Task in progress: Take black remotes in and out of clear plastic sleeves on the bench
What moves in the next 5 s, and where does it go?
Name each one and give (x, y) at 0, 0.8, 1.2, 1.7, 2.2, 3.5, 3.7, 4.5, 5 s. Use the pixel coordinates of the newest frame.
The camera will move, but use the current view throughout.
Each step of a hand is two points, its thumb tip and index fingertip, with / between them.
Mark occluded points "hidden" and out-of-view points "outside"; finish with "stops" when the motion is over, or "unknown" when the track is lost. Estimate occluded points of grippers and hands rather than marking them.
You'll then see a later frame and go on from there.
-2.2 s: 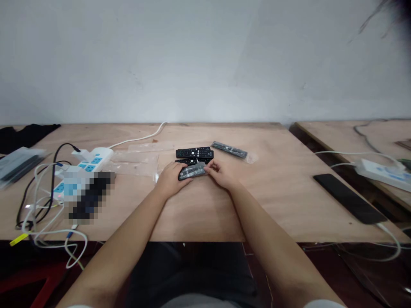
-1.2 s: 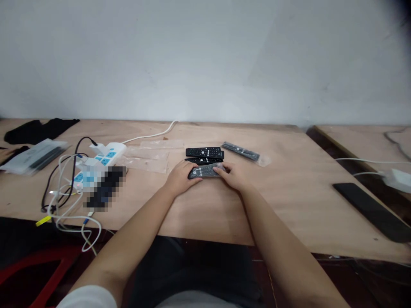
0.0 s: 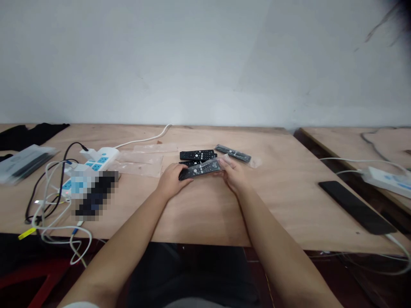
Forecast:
black remote in clear sleeve: (200, 169) (203, 170) (202, 169) (225, 151) (229, 156) (230, 158) stops
black remote: (193, 163) (193, 163) (193, 163) (193, 163) (193, 163) (193, 163) (193, 163) (189, 172) (190, 171)
left hand: (192, 179)/(188, 169) (193, 179)/(189, 168) (192, 178)/(188, 168) (187, 174)/(184, 163) (187, 175)/(183, 165) (117, 209)/(105, 201) (118, 209)/(106, 201) (170, 181)/(168, 175) (171, 178)/(168, 170)
right hand: (219, 161)/(217, 162) (221, 158)/(215, 162) (217, 162)/(216, 163) (241, 152)/(240, 157) (241, 158)/(243, 162) (242, 163)/(247, 162) (242, 162)/(248, 161) (215, 167)/(214, 162) (212, 171)/(211, 166)

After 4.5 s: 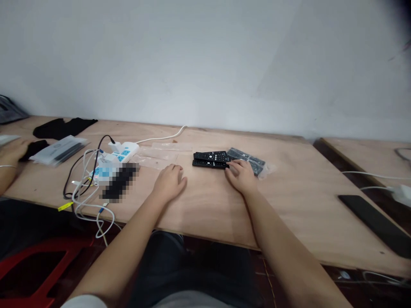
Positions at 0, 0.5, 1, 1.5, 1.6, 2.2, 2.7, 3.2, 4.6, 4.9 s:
black remote: (211, 164) (210, 165) (209, 168) (208, 170) (207, 171) (205, 171) (204, 172) (206, 172) (205, 169) (204, 169)
clear plastic sleeve: (154, 163) (154, 163) (154, 163) (155, 160) (155, 160) (162, 161) (161, 173) (167, 171) (198, 172) (201, 171)
left hand: (185, 177)/(183, 171) (185, 175)/(183, 167) (178, 171)/(177, 166) (176, 169)/(175, 169) (176, 169)/(176, 170) (183, 169)/(184, 170) (190, 172)/(191, 173) (194, 180)/(189, 163) (207, 176)/(204, 170) (207, 175)/(203, 169)
right hand: (228, 168)/(227, 164) (225, 172)/(224, 167) (222, 174)/(224, 169) (214, 176)/(215, 168) (214, 177)/(215, 169) (213, 177)/(213, 169) (211, 177)/(211, 169) (215, 178)/(215, 167) (212, 175)/(214, 159) (210, 174)/(213, 160)

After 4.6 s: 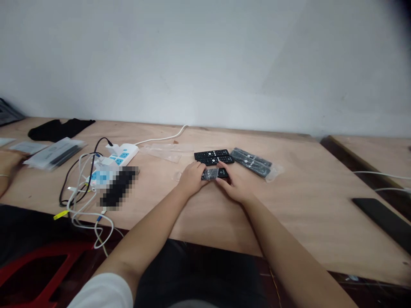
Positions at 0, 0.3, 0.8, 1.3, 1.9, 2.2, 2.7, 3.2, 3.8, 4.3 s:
black remote: (209, 174) (208, 173) (208, 173) (208, 173) (209, 172) (210, 173) (210, 177) (236, 177) (247, 167) (251, 169)
clear plastic sleeve: (200, 175) (203, 173) (206, 173) (209, 173) (212, 172) (214, 173) (212, 177) (237, 177) (248, 167) (252, 170)
left hand: (211, 179)/(207, 173) (211, 178)/(207, 172) (209, 180)/(202, 171) (209, 181)/(203, 171) (207, 180)/(200, 169) (207, 181)/(199, 171) (210, 184)/(203, 172) (211, 180)/(207, 162) (204, 174)/(199, 159) (200, 175)/(198, 163)
right hand: (216, 178)/(218, 161) (214, 177)/(217, 163) (224, 169)/(222, 168) (225, 169)/(225, 168) (232, 165)/(233, 167) (237, 165)/(237, 166) (214, 181)/(211, 175) (242, 183)/(238, 174) (250, 172)/(249, 163) (246, 177)/(241, 170)

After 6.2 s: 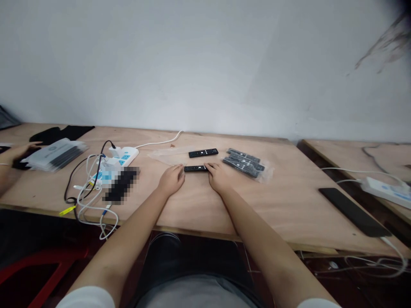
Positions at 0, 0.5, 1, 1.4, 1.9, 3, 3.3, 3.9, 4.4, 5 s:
clear plastic sleeve: (167, 159) (167, 161) (168, 160) (166, 162) (166, 168) (183, 177) (186, 176) (199, 172) (201, 172) (197, 173)
left hand: (184, 174)/(185, 166) (183, 176)/(185, 168) (185, 177)/(187, 168) (184, 173)/(186, 168) (188, 178)/(187, 163) (196, 180)/(192, 173) (199, 180)/(195, 173) (191, 178)/(186, 171) stops
right hand: (210, 172)/(203, 164) (212, 171)/(205, 163) (212, 171)/(205, 162) (210, 171)/(203, 164) (209, 173)/(202, 166) (202, 173)/(203, 168) (205, 172)/(204, 171) (217, 167)/(218, 169) (223, 164)/(224, 168) (204, 176)/(203, 165)

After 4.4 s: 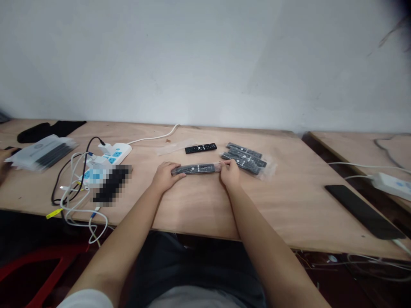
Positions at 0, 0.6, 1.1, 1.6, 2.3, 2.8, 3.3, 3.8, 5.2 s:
black remote: (195, 169) (191, 171) (215, 158) (242, 154) (243, 158) stops
black remote: (201, 148) (201, 148) (201, 148) (201, 148) (197, 148) (196, 132) (191, 142) (198, 163) (198, 168)
clear plastic sleeve: (196, 169) (192, 171) (217, 159) (243, 154) (245, 159) stops
clear plastic sleeve: (171, 149) (171, 149) (171, 149) (171, 149) (171, 149) (171, 149) (167, 150) (158, 162) (162, 166)
left hand: (186, 174)/(182, 166) (185, 175)/(181, 166) (185, 174)/(179, 162) (185, 173)/(180, 166) (179, 168)/(172, 161) (179, 169)/(173, 162) (178, 169)/(176, 162) (173, 167)/(177, 165) (185, 172)/(186, 165)
right hand: (221, 160)/(223, 164) (200, 174)/(199, 162) (223, 165)/(222, 157) (247, 159)/(249, 152) (207, 150)/(202, 144) (197, 141)/(200, 140) (192, 152)/(192, 151) (196, 169)/(200, 164) (198, 175)/(200, 165)

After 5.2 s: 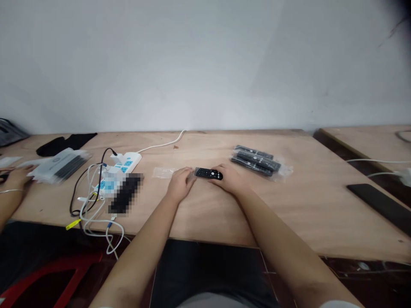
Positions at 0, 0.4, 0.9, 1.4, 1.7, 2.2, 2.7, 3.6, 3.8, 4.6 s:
black remote: (209, 174) (208, 175) (209, 176) (207, 177) (206, 179) (208, 177) (208, 172) (197, 177) (199, 174) (201, 174)
clear plastic sleeve: (174, 174) (174, 178) (174, 178) (176, 183) (180, 185) (185, 179) (185, 180) (193, 178) (198, 176) (203, 174)
left hand: (195, 178)/(196, 171) (198, 180)/(198, 174) (197, 178)/(197, 174) (201, 184)/(198, 172) (207, 186)/(204, 173) (206, 182)/(206, 174) (208, 178)/(203, 169) (211, 178)/(206, 168) (210, 179)/(204, 168) (208, 179)/(202, 170)
right hand: (209, 180)/(210, 171) (208, 182)/(208, 172) (209, 182)/(208, 172) (209, 183)/(207, 171) (206, 184)/(204, 172) (207, 185)/(203, 170) (217, 166)/(217, 164) (206, 174)/(211, 171) (211, 170)/(216, 172) (219, 163)/(223, 166)

